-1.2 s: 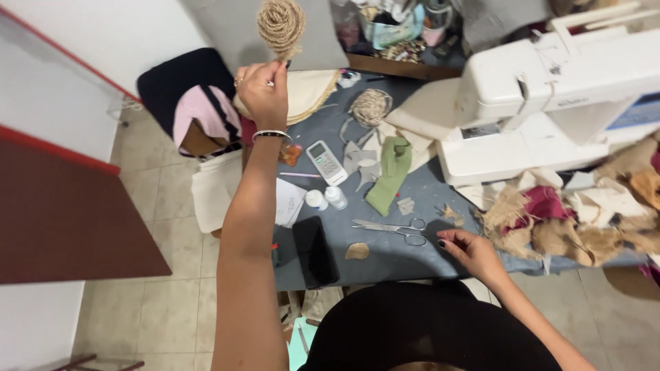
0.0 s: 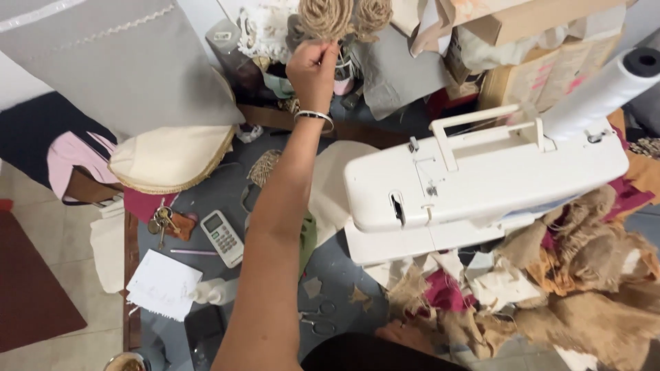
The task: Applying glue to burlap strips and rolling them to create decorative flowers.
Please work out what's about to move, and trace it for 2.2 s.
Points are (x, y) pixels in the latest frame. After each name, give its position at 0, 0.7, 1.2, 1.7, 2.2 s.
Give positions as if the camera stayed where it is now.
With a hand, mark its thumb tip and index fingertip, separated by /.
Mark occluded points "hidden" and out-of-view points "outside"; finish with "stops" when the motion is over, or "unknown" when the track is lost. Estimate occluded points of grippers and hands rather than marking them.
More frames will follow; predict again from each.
burlap flower on a wooden stick: (325, 18) (320, 15) (301, 16) (184, 81) (171, 282)
left hand: (333, 44)/(324, 72) (333, 40)/(324, 68) (320, 46)/(307, 76) (220, 107)/(224, 136) (209, 333)/(213, 340)
right hand: (379, 341)/(375, 331) (382, 337)/(373, 331) (380, 341)/(373, 331) (361, 340)/(368, 342) (341, 364)/(340, 356)

